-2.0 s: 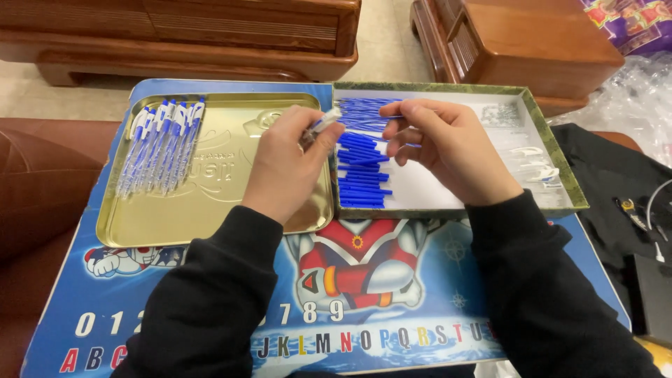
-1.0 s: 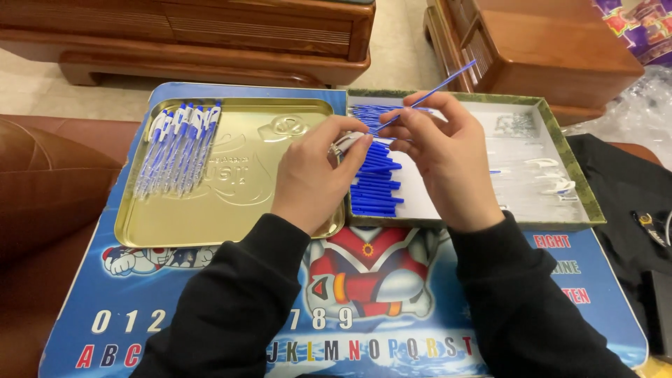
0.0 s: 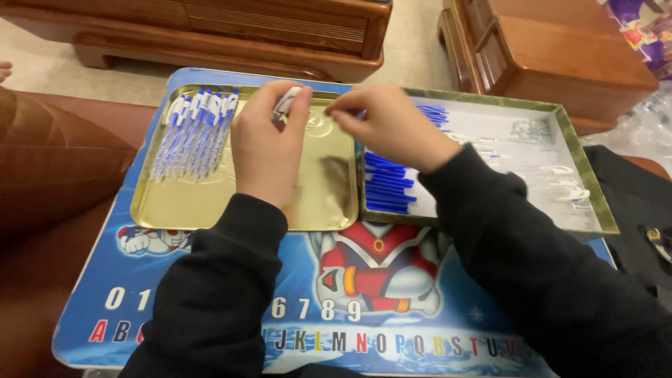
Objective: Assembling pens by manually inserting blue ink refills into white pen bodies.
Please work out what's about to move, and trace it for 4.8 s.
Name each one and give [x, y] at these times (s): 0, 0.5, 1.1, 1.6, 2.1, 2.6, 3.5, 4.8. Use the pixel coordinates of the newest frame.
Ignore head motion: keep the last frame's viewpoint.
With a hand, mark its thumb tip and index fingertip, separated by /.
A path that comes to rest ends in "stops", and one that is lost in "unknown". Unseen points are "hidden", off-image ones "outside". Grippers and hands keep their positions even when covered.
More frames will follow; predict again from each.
clear pen body with white clip: [284, 105] [304, 118] [336, 126] [347, 125] [399, 104] [393, 106] [380, 123] [397, 133]
short blue pen plunger: hidden hidden hidden [398, 141] [430, 80] [410, 104] [405, 109] hidden
left hand: [308, 91]/[303, 91] [318, 118]/[317, 91] [338, 132]/[340, 116] [346, 131]/[348, 116] [400, 106]/[404, 96] [405, 92]/[403, 94] [395, 115]/[392, 112] [403, 136]/[415, 115]
right hand: [336, 116]/[326, 114] [392, 113]/[400, 123] [399, 146]/[401, 142] [401, 148]/[405, 142] [423, 104]/[424, 83] [411, 114]/[409, 99] [417, 101]/[412, 102] [413, 114]/[411, 129]

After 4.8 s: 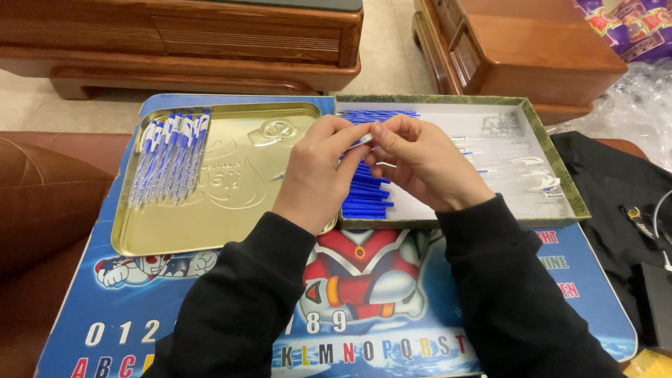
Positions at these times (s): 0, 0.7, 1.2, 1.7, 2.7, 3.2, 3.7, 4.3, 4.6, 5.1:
clear pen body with white clip: [344, 149] [332, 171] [364, 163] [141, 146] [142, 161] stops
clear pen body with white clip: hidden hidden hidden [454, 142] [464, 141] [448, 94] [370, 136] stops
left hand: [365, 147]/[373, 126] [374, 169]/[369, 160] [382, 168]/[377, 154] [144, 128]/[136, 139] [370, 166]/[374, 166] [388, 149]/[389, 128] [367, 142]/[370, 130] [362, 145]/[366, 131] stops
right hand: [371, 126]/[373, 139] [368, 127]/[368, 91] [415, 102]/[406, 77] [442, 97]/[437, 78] [446, 145]/[442, 139] [441, 104]/[447, 96] [470, 107]/[474, 110] [492, 114]/[496, 126] [497, 117]/[511, 129] [487, 118]/[481, 107]

